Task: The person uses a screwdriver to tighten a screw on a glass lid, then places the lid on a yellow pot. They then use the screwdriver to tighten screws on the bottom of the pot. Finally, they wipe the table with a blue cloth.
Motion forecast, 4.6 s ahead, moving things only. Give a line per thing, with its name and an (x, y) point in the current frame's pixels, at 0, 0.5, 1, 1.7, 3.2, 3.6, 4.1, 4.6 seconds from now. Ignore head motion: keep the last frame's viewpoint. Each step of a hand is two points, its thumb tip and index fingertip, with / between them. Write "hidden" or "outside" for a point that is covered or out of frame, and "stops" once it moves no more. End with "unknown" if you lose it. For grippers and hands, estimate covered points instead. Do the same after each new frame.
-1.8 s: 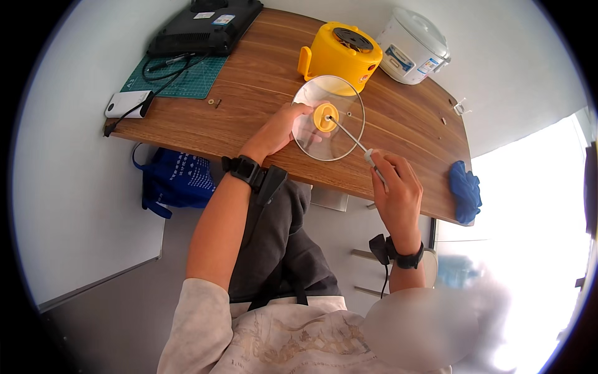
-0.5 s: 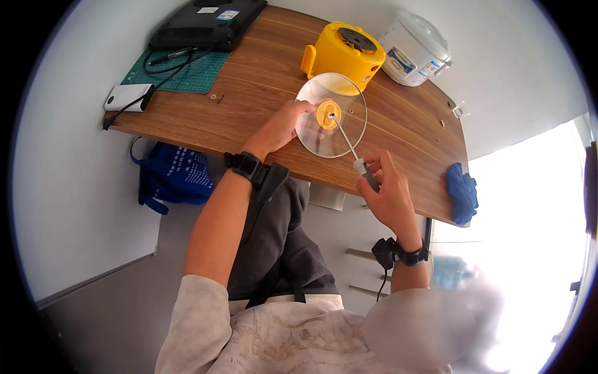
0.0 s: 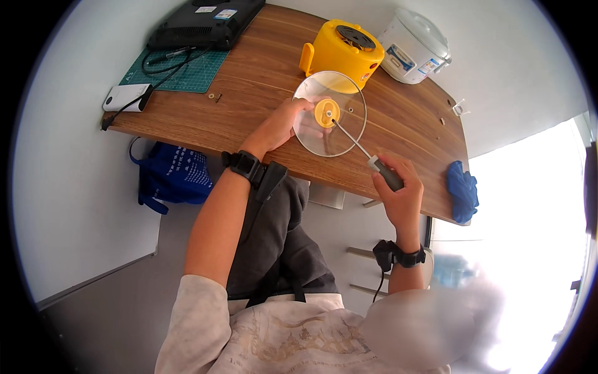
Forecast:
gray and white screwdriver: (369, 156) (367, 151) (368, 148) (377, 136) (377, 122) (376, 132) (374, 135) (378, 137)
right hand: (377, 174)/(381, 156) (376, 171)/(380, 151) (377, 167)/(380, 148) (395, 154)/(403, 140) (393, 121)/(411, 120) (391, 142)/(407, 136) (387, 142)/(398, 138) (394, 152)/(403, 141)

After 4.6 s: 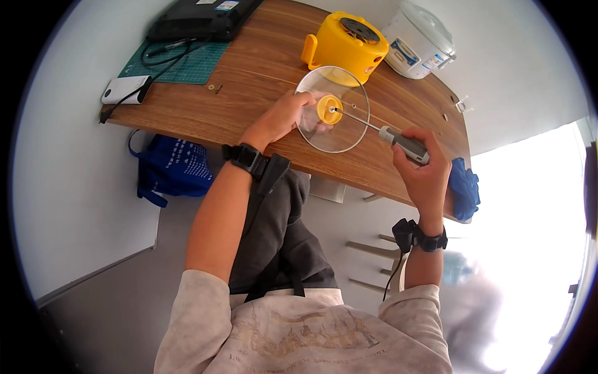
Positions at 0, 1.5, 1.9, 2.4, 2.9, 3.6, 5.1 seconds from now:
gray and white screwdriver: (381, 131) (378, 118) (379, 122) (377, 124) (381, 124) (380, 126) (380, 145)
left hand: (311, 97)/(328, 99) (313, 100)/(317, 110) (316, 103)/(314, 109) (312, 106)/(313, 107) (315, 103)/(319, 113) (316, 109)/(318, 112) (317, 102)/(331, 99)
right hand: (397, 146)/(406, 136) (403, 133)/(410, 115) (393, 124)/(411, 123) (403, 138)/(404, 121) (407, 144)/(407, 129) (393, 130)/(405, 125) (393, 163)/(398, 151)

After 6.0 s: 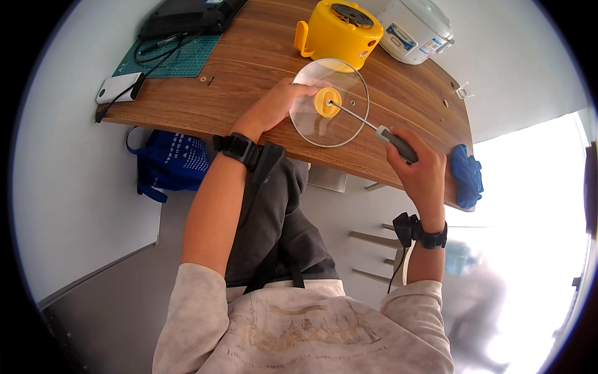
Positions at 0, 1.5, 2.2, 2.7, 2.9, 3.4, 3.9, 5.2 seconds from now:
glass lid with yellow knob: (329, 103) (322, 84) (299, 101) (303, 130) (305, 136) (302, 139) (301, 145) (302, 150)
gray and white screwdriver: (376, 129) (339, 146) (366, 158) (364, 167) (367, 169) (367, 171) (367, 168) (366, 173)
left hand: (312, 87)/(326, 88) (307, 85)/(314, 63) (282, 104)/(288, 84) (283, 127)/(295, 109) (286, 132)/(298, 115) (278, 136)/(293, 116) (279, 140)/(295, 121) (282, 151)/(296, 127)
right hand: (391, 147)/(396, 134) (337, 169)/(330, 161) (373, 174)/(359, 168) (379, 185)/(383, 166) (381, 185)/(385, 167) (385, 186)/(383, 171) (393, 185)/(384, 168) (393, 193)/(384, 171)

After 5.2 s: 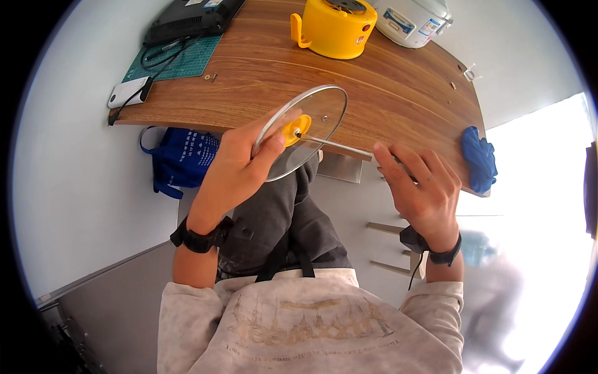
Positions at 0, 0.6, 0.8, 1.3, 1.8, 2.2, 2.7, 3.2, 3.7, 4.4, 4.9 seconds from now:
glass lid with yellow knob: (299, 133) (295, 112) (287, 112) (284, 121) (285, 122) (285, 121) (292, 129) (289, 116) (278, 122) (279, 136) (281, 138)
gray and white screwdriver: (364, 152) (327, 179) (321, 179) (342, 159) (347, 154) (348, 153) (353, 155) (333, 174) (329, 176) (336, 174) (342, 171)
left hand: (279, 135)/(292, 112) (277, 126)/(283, 92) (267, 125)/(274, 96) (264, 128)/(272, 101) (262, 126)/(274, 99) (261, 127)/(273, 99) (272, 135)/(279, 105) (266, 130)/(271, 94) (255, 134)/(263, 103) (252, 140)/(267, 113) (254, 143)/(271, 115)
right hand: (395, 172)/(381, 148) (345, 182)/(319, 183) (339, 180)/(310, 182) (357, 179)/(350, 160) (365, 171)/(355, 154) (364, 171)/(354, 153) (384, 179)/(361, 154) (341, 193)/(332, 172) (342, 184)/(323, 176) (364, 195)/(340, 173) (372, 195)/(345, 169)

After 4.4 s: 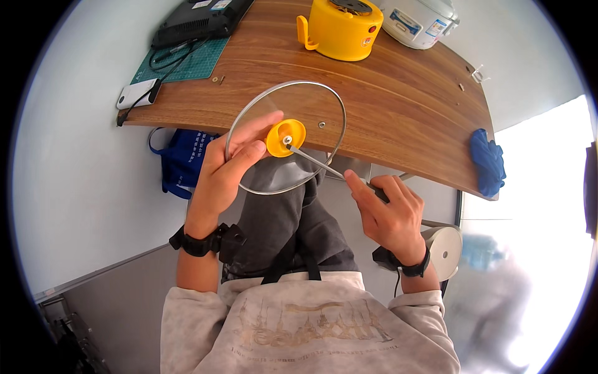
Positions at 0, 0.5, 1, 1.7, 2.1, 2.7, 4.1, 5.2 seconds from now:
glass lid with yellow knob: (286, 138) (288, 140) (295, 150) (290, 139) (287, 117) (276, 128) (288, 130) (272, 112)
gray and white screwdriver: (344, 177) (349, 173) (354, 178) (334, 194) (324, 192) (341, 174) (350, 169) (320, 171)
left hand: (259, 142)/(274, 116) (262, 145)/(278, 117) (271, 158)/(286, 128) (266, 151)/(277, 114) (261, 141)/(266, 99) (245, 134)/(261, 103) (263, 138)/(274, 108) (248, 130)/(250, 95)
right hand: (371, 198)/(347, 176) (380, 198)/(352, 172) (387, 198)/(361, 174) (345, 207)/(330, 192) (345, 193)/(308, 192) (350, 193)/(349, 173) (368, 188)/(358, 171) (335, 179)/(311, 173)

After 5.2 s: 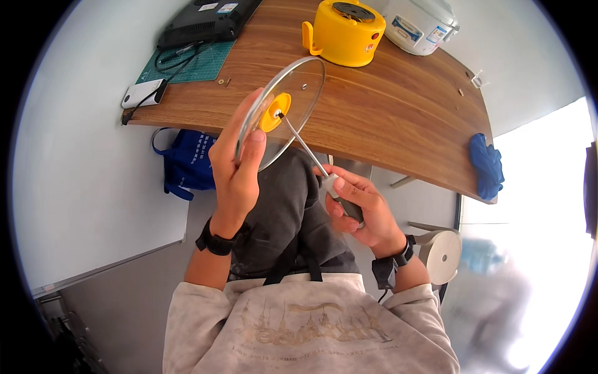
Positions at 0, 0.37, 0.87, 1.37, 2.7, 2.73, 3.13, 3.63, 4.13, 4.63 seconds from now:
glass lid with yellow knob: (279, 114) (291, 133) (310, 146) (279, 140) (278, 149) (278, 149) (282, 151) (289, 160) stops
gray and white screwdriver: (324, 173) (377, 138) (383, 139) (342, 162) (347, 172) (347, 172) (352, 173) (354, 176) (341, 187) (332, 199)
left hand: (256, 131)/(258, 97) (251, 128)/(271, 107) (248, 127)/(284, 118) (270, 138)/(288, 134) (266, 132)/(285, 138) (265, 133)/(286, 138) (285, 160)/(285, 141) (283, 145)/(294, 148) (272, 145)/(285, 140) (278, 137)/(280, 144)
right hand: (339, 180)/(316, 175) (367, 150)/(368, 143) (358, 151)/(370, 139) (339, 179)/(344, 164) (375, 191)/(353, 170) (375, 192)/(353, 171) (379, 191)/(359, 172) (382, 197)/(364, 173) (355, 203)/(346, 184) (334, 216)/(331, 189)

